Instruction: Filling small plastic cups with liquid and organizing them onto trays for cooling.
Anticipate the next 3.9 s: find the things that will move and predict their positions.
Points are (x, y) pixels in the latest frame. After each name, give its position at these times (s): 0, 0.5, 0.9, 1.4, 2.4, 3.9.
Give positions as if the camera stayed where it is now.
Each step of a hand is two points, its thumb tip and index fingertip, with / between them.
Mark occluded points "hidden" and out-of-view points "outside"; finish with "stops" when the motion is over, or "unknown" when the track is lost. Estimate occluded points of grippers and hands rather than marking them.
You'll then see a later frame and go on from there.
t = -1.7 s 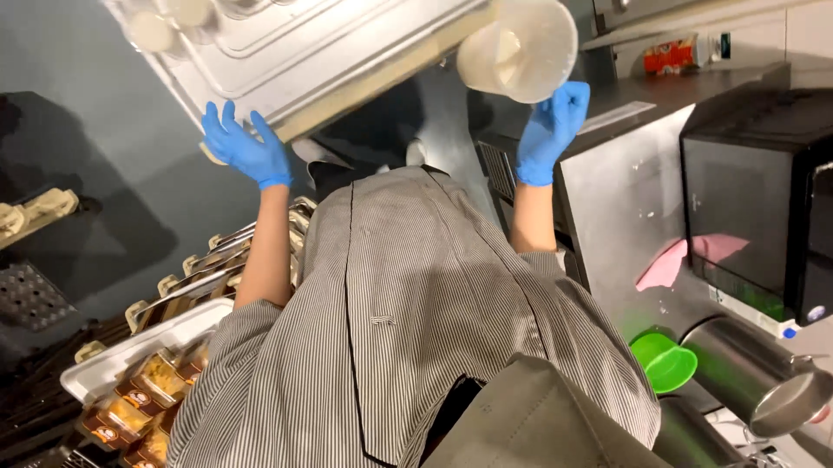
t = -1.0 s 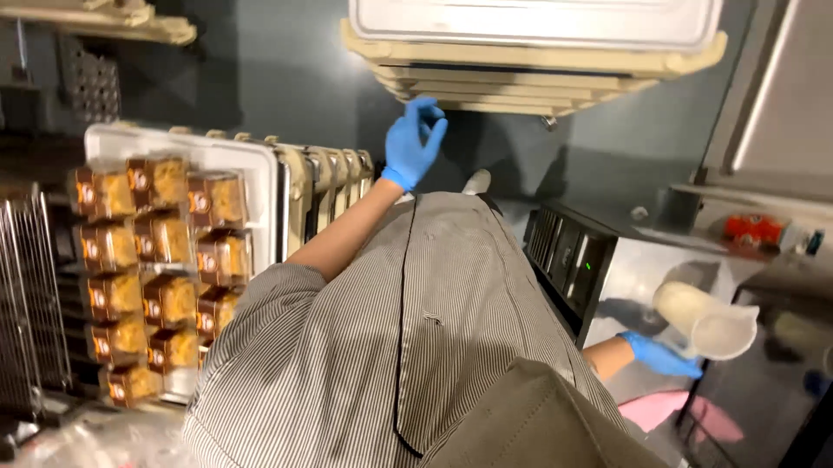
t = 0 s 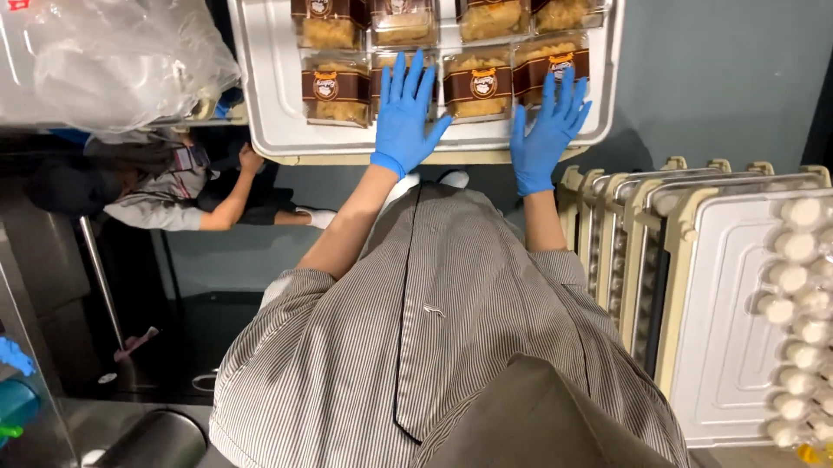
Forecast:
clear plastic bag with red print: (111, 58) (111, 58) (135, 37) outside outside (124, 27)
left hand: (451, 113)/(436, 65) (221, 74)/(212, 55) (63, 26)/(60, 11) outside outside/(105, 9) (85, 85)/(99, 70)
right hand: (518, 105)/(549, 71) (518, 113)/(549, 77) (522, 87)/(539, 64) (246, 96)/(228, 86) outside (122, 10)/(114, 18)

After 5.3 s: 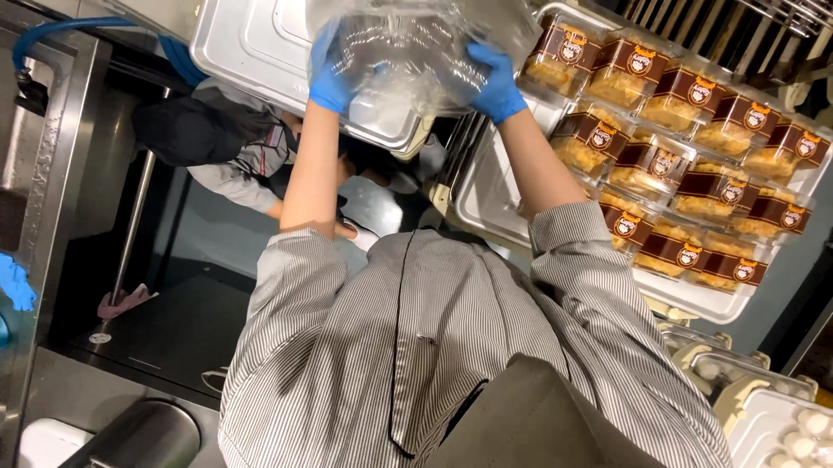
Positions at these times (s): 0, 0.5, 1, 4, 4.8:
stack of clear plastic cups: (406, 58) (394, 162) (421, 244) hidden outside
long stack of clear plastic lids: hidden (399, 135) (421, 205) (630, 128) (669, 112)
left hand: (360, 47)/(351, 16) (331, 133)/(340, 113) (350, 192)/(366, 148) (800, 253)/outside outside
right hand: (466, 55)/(450, 37) (469, 159)/(450, 127) (507, 210)/(495, 164) unknown

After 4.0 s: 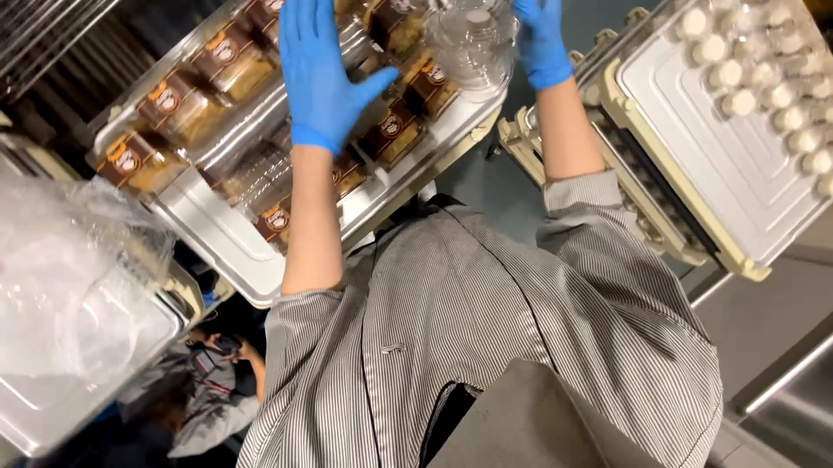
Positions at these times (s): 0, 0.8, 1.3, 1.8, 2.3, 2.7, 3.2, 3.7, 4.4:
stack of clear plastic cups: hidden (708, 139) (769, 131) (730, 104) (730, 95) (761, 122) (723, 135) (756, 135) (736, 138)
long stack of clear plastic lids: (254, 127) (276, 81) stops
small clear plastic cup: hidden hidden hidden (802, 152) (761, 130) stops
small clear plastic cup: hidden hidden hidden hidden hidden hidden (777, 156) (812, 153) (812, 153)
left hand: (394, 71)/outside (698, 165)/(703, 138) (754, 150)/(754, 147) (745, 109)/(735, 124) (742, 93)/(735, 103) (754, 130)/(752, 130) (738, 137)/(727, 143) (753, 139)/(738, 140) (755, 143)/(741, 144)

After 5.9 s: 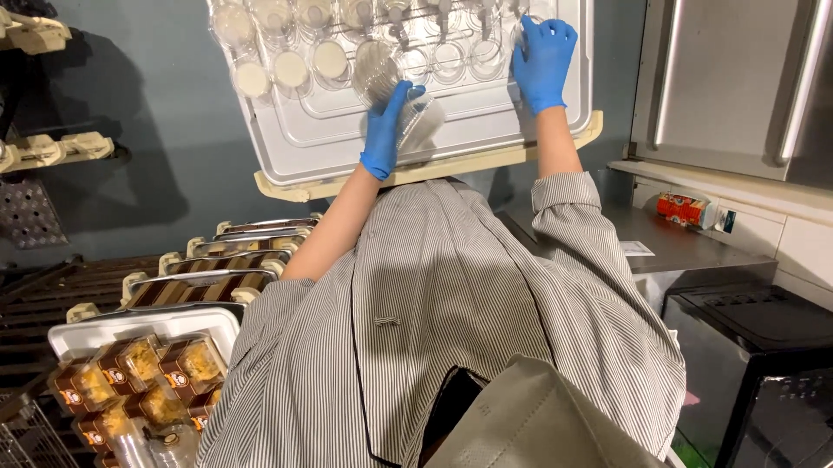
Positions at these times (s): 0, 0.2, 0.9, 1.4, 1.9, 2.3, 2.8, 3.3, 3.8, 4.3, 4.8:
translucent measuring pitcher: (658, 342) (658, 342) (658, 342) (658, 342) (658, 342) (658, 342) (658, 342) (658, 342) (629, 341) (625, 272) (464, 114)
stack of clear plastic cups: (394, 96) (404, 95) (428, 89) (407, 95) (394, 99) (393, 101) (390, 108) (423, 132) (446, 206) (408, 170) (334, 139)
small clear plastic cup: (526, 39) (534, 57) (534, 57) (534, 57) (534, 57) (534, 57) (534, 57) (534, 57) (534, 57) hidden hidden
left hand: (401, 88)/(414, 86) (416, 91)/(420, 84) (446, 92)/(443, 73) (426, 93)/(423, 78) (408, 99)/(411, 86) (405, 97)/(403, 81) (398, 105)/(401, 92) (440, 139)/(445, 134) (449, 217)/(462, 209) (419, 182)/(424, 165) (348, 137)/(345, 121)
right hand: (523, 42)/(522, 20) (506, 72)/(502, 55) (520, 85)/(508, 86) (546, 37)/(562, 26) (559, 23)/(569, 18) (547, 25)/(561, 23) (552, 17)/(571, 15) (497, 186)/(496, 173) (614, 361)/(635, 375) (630, 300)/(625, 299) (522, 101)/(531, 107)

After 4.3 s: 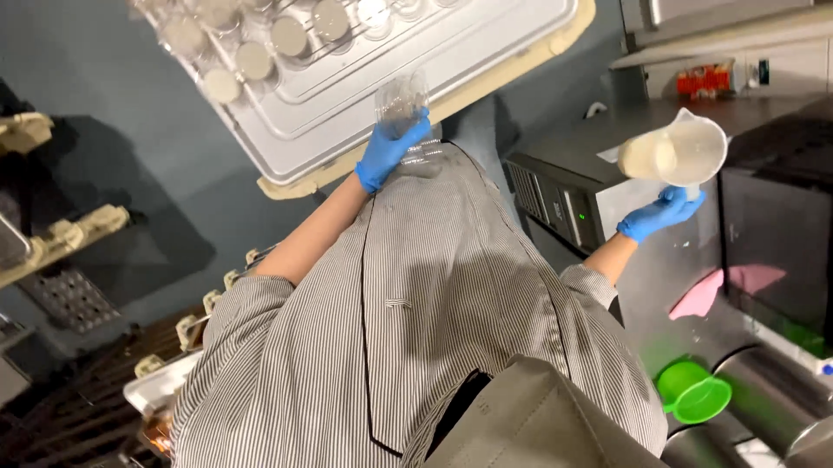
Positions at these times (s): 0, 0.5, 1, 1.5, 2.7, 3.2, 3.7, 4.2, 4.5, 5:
translucent measuring pitcher: (674, 152) (432, 22) (355, 15) (336, 15) (342, 7) outside outside outside outside outside
stack of clear plastic cups: (407, 120) (324, 116) (308, 127) (305, 125) (301, 124) (301, 124) (303, 122) stops
left hand: (423, 128)/(423, 110) (336, 107)/(329, 93) (313, 118)/(308, 105) (307, 116)/(305, 103) (304, 114)/(302, 100) (304, 114)/(301, 100) (306, 113)/(303, 98) (307, 110)/(302, 95) (307, 108)/(303, 94) (312, 107)/(308, 93)
right hand: (687, 183)/(680, 184) outside outside outside outside outside outside outside outside outside

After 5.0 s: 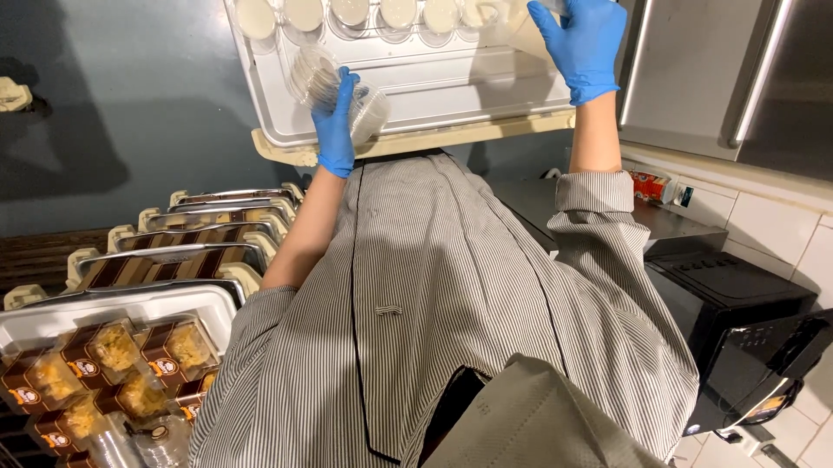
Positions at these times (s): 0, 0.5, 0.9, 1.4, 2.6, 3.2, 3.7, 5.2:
translucent measuring pitcher: (527, 26) (524, 19) (549, 25) (575, 27) (591, 18) (571, 14) (550, 59) (591, 331)
stack of clear plastic cups: (338, 94) (425, 77) (446, 65) (458, 57) (493, 58) (443, 71) (383, 72) hidden
pink cloth: hidden hidden hidden hidden hidden hidden (613, 358) (628, 404)
left hand: (350, 86)/(347, 69) (441, 82)/(442, 60) (462, 67)/(463, 47) (478, 58)/(475, 50) (508, 51)/(512, 42) (460, 71)/(449, 57) (382, 70)/(365, 61) (581, 381)/(595, 371)
right hand: (535, 3)/(554, 2) (527, 7)/(548, 6) outside (614, 0)/outside (551, 26)/(570, 25) (546, 40)/(560, 36) (613, 53)/(606, 62) (556, 448)/(562, 464)

